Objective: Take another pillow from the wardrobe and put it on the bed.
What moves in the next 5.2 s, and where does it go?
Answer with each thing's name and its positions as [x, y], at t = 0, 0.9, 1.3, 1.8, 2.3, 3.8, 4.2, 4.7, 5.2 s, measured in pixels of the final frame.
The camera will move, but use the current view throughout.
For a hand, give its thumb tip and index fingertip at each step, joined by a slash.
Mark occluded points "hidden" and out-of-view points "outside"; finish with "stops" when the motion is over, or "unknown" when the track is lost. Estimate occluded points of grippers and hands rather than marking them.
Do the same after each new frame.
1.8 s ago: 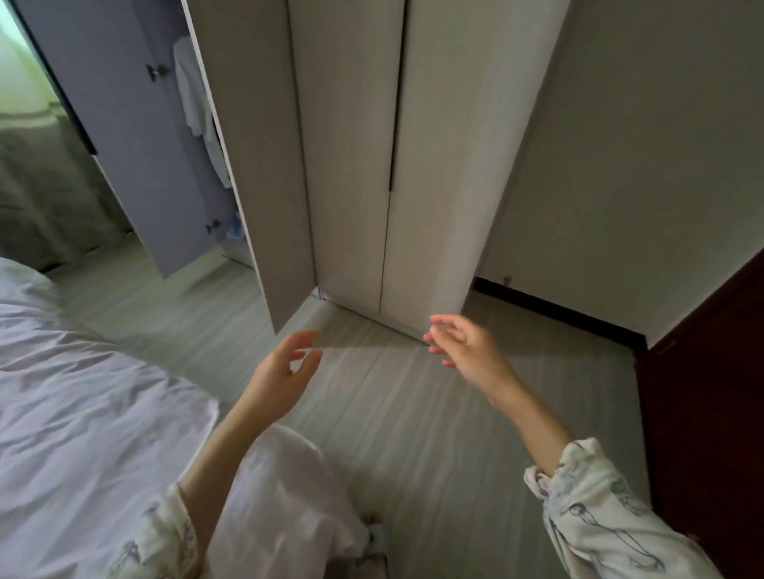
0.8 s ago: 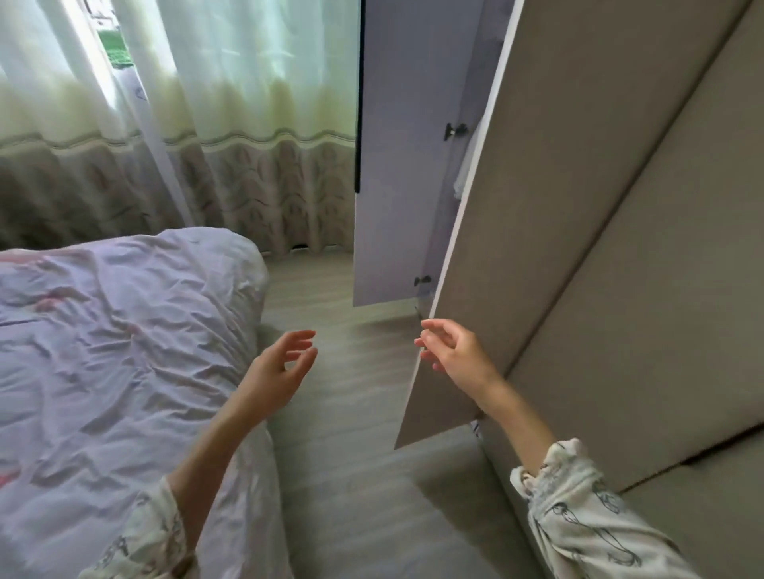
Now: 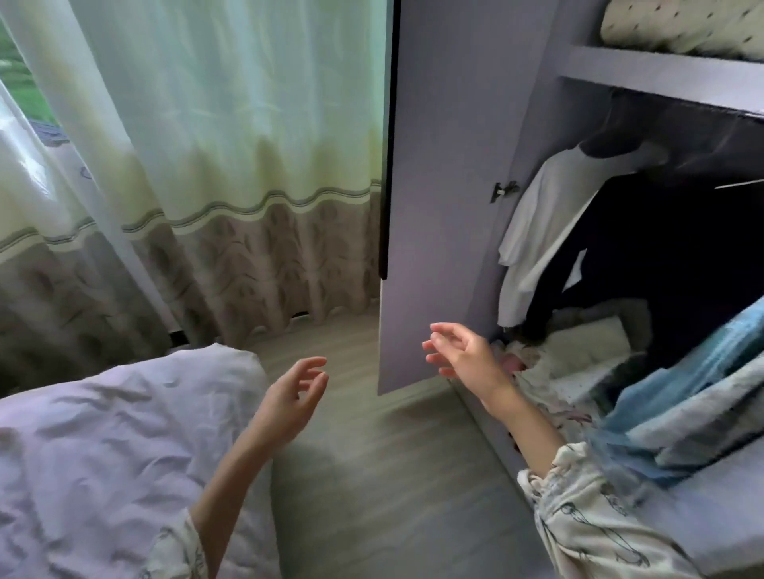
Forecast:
white polka-dot pillow: [690, 26] [690, 26] [690, 26] outside outside outside outside outside outside
left hand: [326, 377]/[327, 362] [537, 146]/[548, 140] [661, 77]/[678, 65] [728, 46]/outside [731, 40]/[753, 7] [655, 86]/[669, 57] [637, 83]/[658, 63] [680, 71]/[705, 9] [709, 5]/outside
right hand: [433, 334]/[425, 329] [629, 129]/[630, 124] [734, 49]/[750, 35] outside outside [752, 33]/outside [724, 30]/outside [731, 63]/outside [728, 36]/outside

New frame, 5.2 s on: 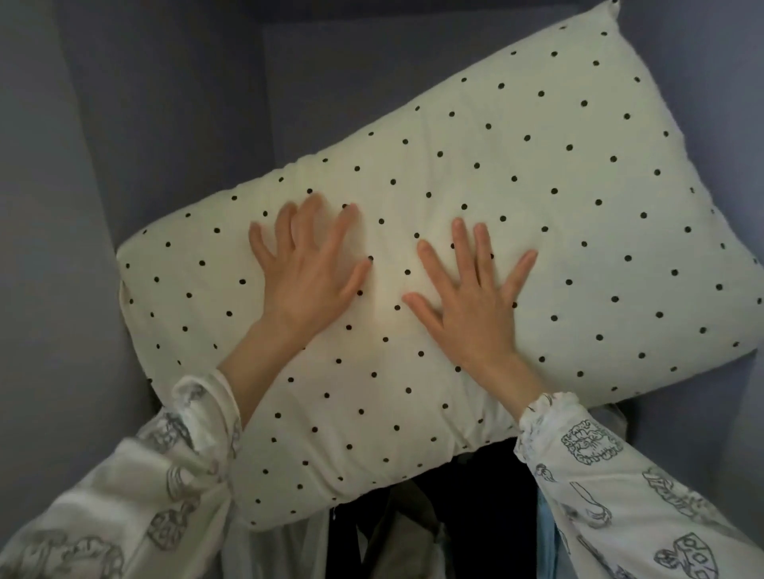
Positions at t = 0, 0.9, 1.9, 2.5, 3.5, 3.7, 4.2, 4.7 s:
white polka-dot pillow: [436, 275] [426, 326] [445, 319] [433, 325] [448, 387] [461, 472] outside hidden
left hand: [364, 260]/[348, 208] [349, 280]/[308, 240] [361, 297]/[326, 245] [360, 297]/[322, 244] [356, 390]/[284, 323] [352, 446]/[260, 381] outside unknown
right hand: [407, 289]/[424, 241] [405, 300]/[394, 230] [477, 349]/[481, 302] [533, 388]/[624, 356] [551, 427]/[595, 398] [584, 475]/[607, 428] outside outside

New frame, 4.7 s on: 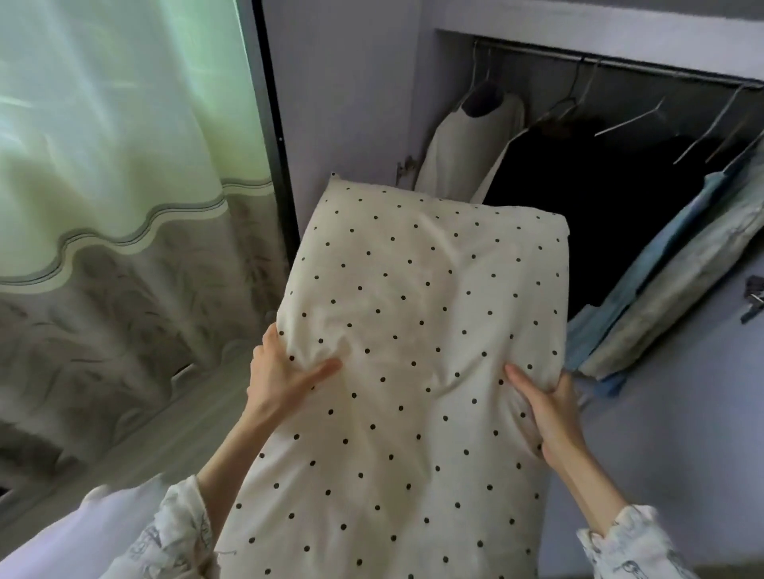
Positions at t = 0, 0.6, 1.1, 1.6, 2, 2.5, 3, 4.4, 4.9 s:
white polka-dot pillow: [415, 376] [188, 489] [62, 434] outside outside outside outside hidden hidden
left hand: [343, 361]/[295, 328] [65, 495]/[43, 494] outside outside outside outside outside unknown
right hand: [504, 370]/[532, 357] [294, 404]/[338, 373] [140, 345]/[196, 330] [9, 292]/[53, 280] outside outside outside unknown

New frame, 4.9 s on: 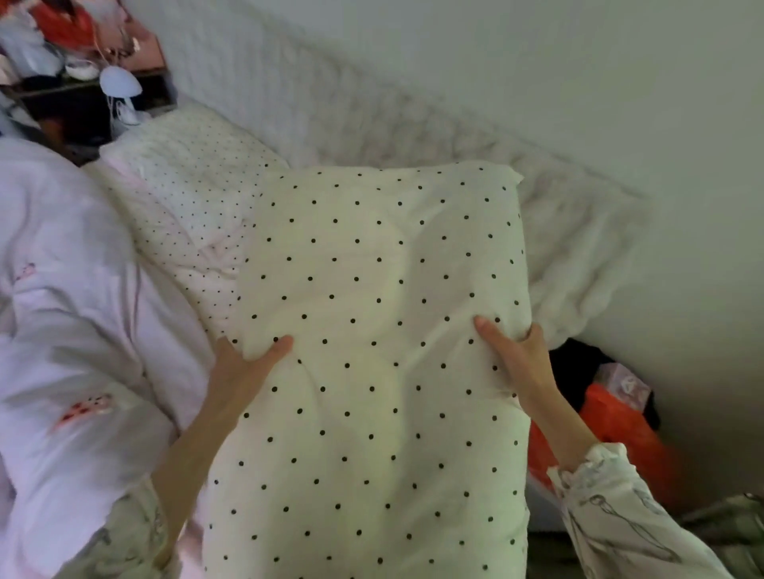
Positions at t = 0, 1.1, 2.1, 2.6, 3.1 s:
white polka-dot pillow: [376, 358] [346, 280] [350, 272] [356, 278] [356, 276]
left hand: [288, 334]/[242, 336] [306, 293]/[274, 304] [357, 339]/[321, 370] [370, 344]/[332, 373] [379, 322]/[347, 301]
right hand: [475, 316]/[506, 317] [361, 230]/[365, 224] [417, 273]/[422, 275] [429, 276]/[434, 274] [407, 292]/[401, 271]

